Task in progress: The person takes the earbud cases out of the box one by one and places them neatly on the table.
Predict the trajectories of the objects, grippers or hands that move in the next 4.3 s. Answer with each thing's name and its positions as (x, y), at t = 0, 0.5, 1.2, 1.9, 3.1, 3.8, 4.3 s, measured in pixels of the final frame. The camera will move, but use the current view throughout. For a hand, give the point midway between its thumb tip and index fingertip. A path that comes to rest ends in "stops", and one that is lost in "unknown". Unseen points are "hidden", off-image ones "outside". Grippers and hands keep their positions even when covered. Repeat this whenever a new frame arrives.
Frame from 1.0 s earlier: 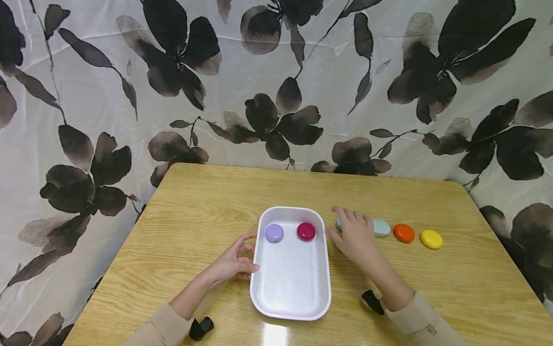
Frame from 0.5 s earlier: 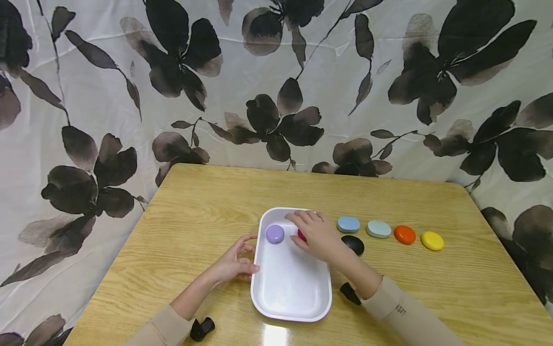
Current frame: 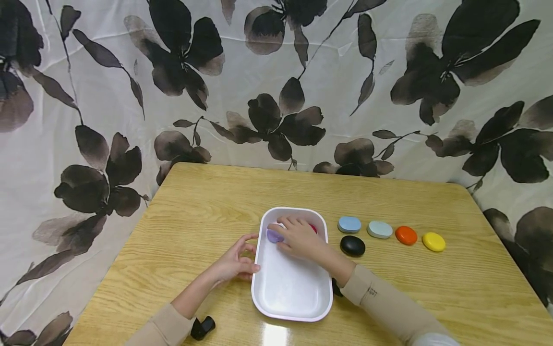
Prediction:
round lavender earbud case: (275, 234) (275, 234) (278, 231) (327, 228) (378, 250) stops
right hand: (278, 236) (275, 238) (278, 232) (326, 229) (378, 246) (373, 241) (332, 226)

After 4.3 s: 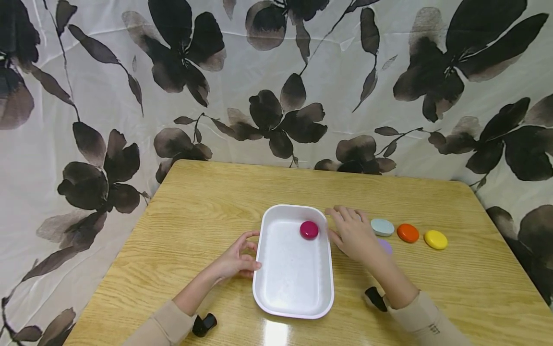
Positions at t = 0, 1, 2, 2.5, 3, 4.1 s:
round magenta earbud case: (309, 230) hidden hidden (305, 230) (303, 226) (407, 238)
right hand: (334, 223) (303, 230) (295, 238) (304, 236) (303, 230) (405, 233)

